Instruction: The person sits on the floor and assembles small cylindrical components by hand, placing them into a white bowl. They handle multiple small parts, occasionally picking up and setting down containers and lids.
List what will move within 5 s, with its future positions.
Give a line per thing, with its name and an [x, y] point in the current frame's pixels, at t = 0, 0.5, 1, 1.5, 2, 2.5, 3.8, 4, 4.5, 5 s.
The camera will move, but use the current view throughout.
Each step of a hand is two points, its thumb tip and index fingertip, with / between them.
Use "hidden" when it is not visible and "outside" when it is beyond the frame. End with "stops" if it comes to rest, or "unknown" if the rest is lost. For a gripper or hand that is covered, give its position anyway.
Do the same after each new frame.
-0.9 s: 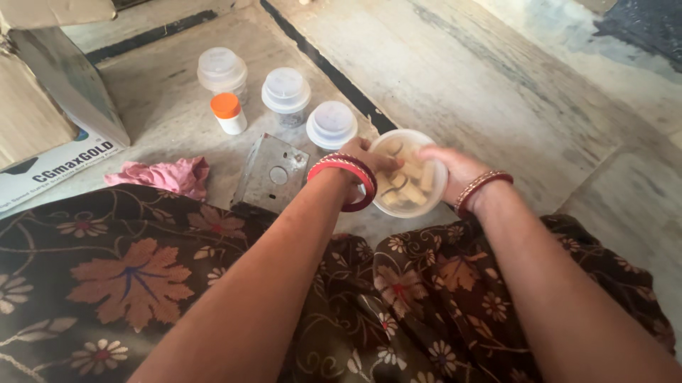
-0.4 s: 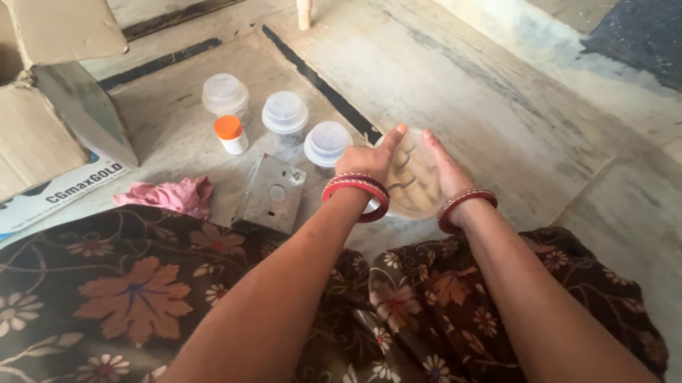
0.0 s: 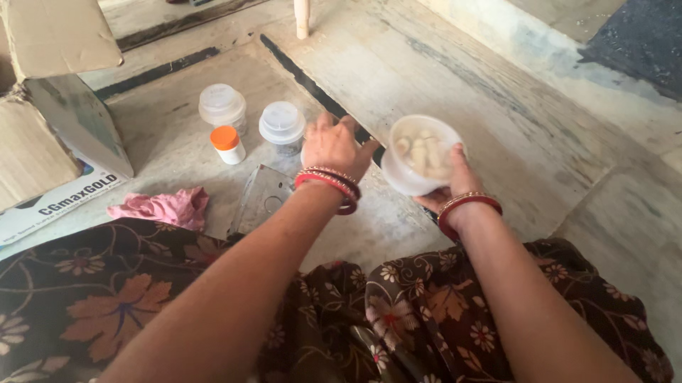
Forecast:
small clear lidded container: [330, 154] [336, 145] [359, 144] stops
grey metal electrical box: [261, 200] [261, 200] [261, 200] [252, 214] [325, 200] [344, 249] [345, 213] [346, 211] [345, 209] [337, 213]
bunch of tape rolls: hidden hidden hidden hidden [349, 194] [360, 212] hidden hidden hidden [350, 205]
left hand: [376, 145]/[353, 128] [344, 177]/[325, 121] [275, 137]/[283, 119] [279, 183]/[254, 191] [274, 149]/[251, 164] [245, 158]/[221, 146] [322, 203]/[319, 184] [316, 197]/[320, 188] [346, 234]/[329, 203] [339, 221]/[326, 203]
right hand: [457, 144]/[440, 158] [439, 138]/[470, 119] [332, 191]/[327, 172] [269, 210]/[323, 189] [368, 184]/[375, 183] [386, 202]/[376, 181] [364, 222]/[369, 199] [363, 223]/[367, 202] [355, 220]/[360, 200] [345, 220]/[355, 194]

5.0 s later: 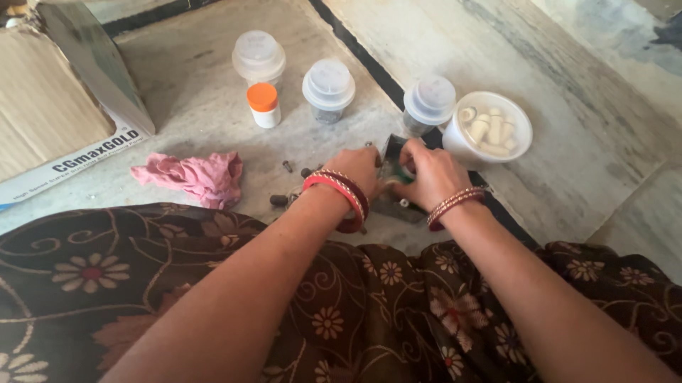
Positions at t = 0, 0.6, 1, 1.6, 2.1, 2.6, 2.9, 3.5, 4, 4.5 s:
bunch of tape rolls: [401, 170] [401, 156] [385, 149] [357, 129] [351, 126] [354, 131] [354, 130] [342, 109] [364, 117] [377, 130]
left hand: [388, 186]/[373, 166] [394, 156]/[387, 146] [379, 149]/[379, 130] [349, 126]/[346, 114] [343, 123]/[339, 113] [346, 128]/[341, 115] [345, 129]/[342, 117] [339, 109]/[328, 99] [360, 122]/[350, 103] [382, 133]/[378, 131]
right hand: [394, 186]/[408, 159] [410, 147]/[405, 136] [412, 139]/[398, 125] [410, 183]/[396, 171] [410, 158]/[402, 151] [402, 179]/[399, 171] [400, 179]/[401, 174] [383, 150]/[382, 141] [383, 139]/[391, 114] [401, 138]/[393, 128]

